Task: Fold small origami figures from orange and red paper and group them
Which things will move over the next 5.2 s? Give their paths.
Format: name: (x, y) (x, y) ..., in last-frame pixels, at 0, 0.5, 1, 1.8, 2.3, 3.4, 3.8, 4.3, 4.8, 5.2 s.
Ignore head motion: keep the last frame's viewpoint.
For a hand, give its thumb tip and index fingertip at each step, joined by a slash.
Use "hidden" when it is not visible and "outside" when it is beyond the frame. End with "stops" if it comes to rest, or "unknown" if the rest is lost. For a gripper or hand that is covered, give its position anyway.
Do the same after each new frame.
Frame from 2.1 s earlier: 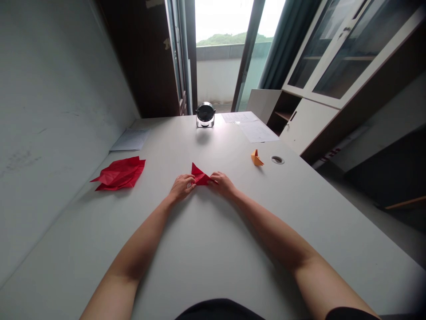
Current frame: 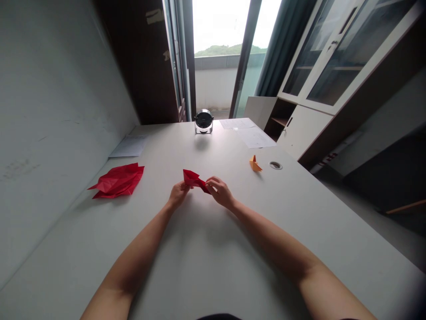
small folded red origami paper: (194, 180) (201, 189) stops
left hand: (193, 185)/(195, 183) (196, 189)/(198, 187) (199, 187)/(198, 176) (199, 191)/(203, 181) (191, 191)/(198, 184) (200, 196)/(201, 185) (201, 198)/(200, 184) (199, 198)/(198, 183) (196, 194)/(198, 186) (193, 191)/(192, 193)
right hand: (207, 186)/(205, 189) (204, 191)/(203, 187) (209, 188)/(210, 188) (211, 186)/(206, 182) (212, 189)/(205, 186) (206, 195)/(202, 194) (207, 194)/(206, 194) (208, 192)/(204, 190) (207, 189)/(207, 191) (209, 186)/(211, 188)

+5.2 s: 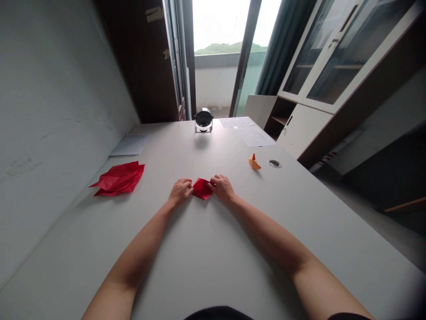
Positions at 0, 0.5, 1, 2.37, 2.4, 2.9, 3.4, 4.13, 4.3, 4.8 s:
small folded red origami paper: (202, 188) (202, 188) (201, 190) (200, 200) (200, 200) (198, 193) (202, 191) (201, 176) (201, 174) (198, 180)
left hand: (193, 189)/(192, 191) (193, 190)/(192, 189) (193, 188)/(194, 184) (199, 187)/(200, 187) (199, 187)/(200, 187) (192, 181)/(193, 185) (193, 181)/(193, 185) (189, 178)/(190, 180) (191, 179)/(191, 180) (194, 182)/(193, 179)
right hand: (208, 184)/(211, 186) (208, 185)/(211, 184) (208, 183)/(209, 185) (202, 191)/(206, 194) (202, 191)/(206, 194) (205, 185)/(207, 190) (209, 179)/(210, 185) (209, 180)/(205, 175) (205, 186)/(203, 179) (206, 182)/(206, 182)

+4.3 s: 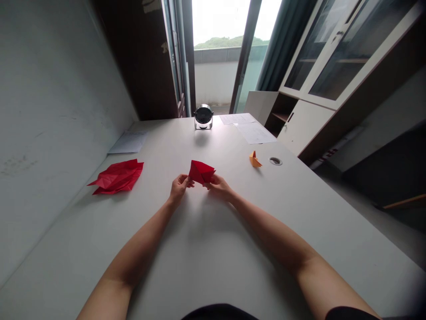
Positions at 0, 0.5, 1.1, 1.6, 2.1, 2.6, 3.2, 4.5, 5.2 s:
small folded red origami paper: (201, 172) (198, 178) (199, 178) (199, 182) (199, 185) (197, 190) (198, 192) (195, 188) (198, 188)
left hand: (191, 177)/(191, 178) (194, 180)/(193, 177) (194, 181)/(194, 179) (196, 182)/(194, 181) (198, 183)/(198, 181) (197, 183)/(197, 187) (200, 185)/(199, 189) (193, 179)/(193, 185) (195, 181)/(196, 184)
right hand: (205, 184)/(203, 177) (206, 181)/(207, 180) (207, 181)/(206, 179) (206, 181)/(209, 184) (204, 185)/(210, 185) (203, 186)/(204, 186) (203, 186)/(204, 189) (207, 178)/(210, 186) (207, 180)/(207, 186)

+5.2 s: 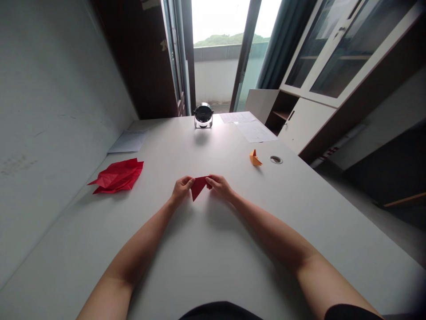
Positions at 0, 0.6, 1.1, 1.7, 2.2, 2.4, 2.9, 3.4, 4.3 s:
small folded red origami paper: (198, 187) (200, 182) (203, 182) (207, 183) (207, 186) (204, 186) (202, 184) (202, 182) (204, 188)
left hand: (195, 180)/(196, 183) (194, 178)/(196, 183) (198, 181)/(199, 185) (202, 185)/(199, 183) (205, 188)/(203, 184) (201, 185)/(201, 180) (198, 183)/(200, 178) (197, 181)/(201, 180) (200, 184)/(201, 183)

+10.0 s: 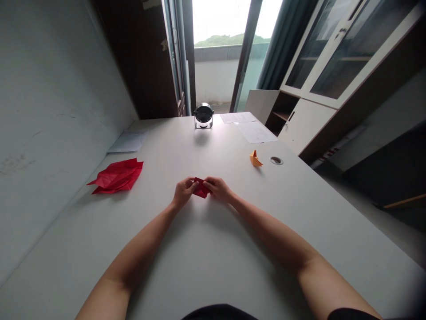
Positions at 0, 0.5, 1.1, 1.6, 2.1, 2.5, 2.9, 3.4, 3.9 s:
right hand: (203, 183)/(203, 187) (208, 179)/(205, 178) (202, 189)/(199, 186) (205, 182)/(202, 182) (207, 179)/(204, 179) stops

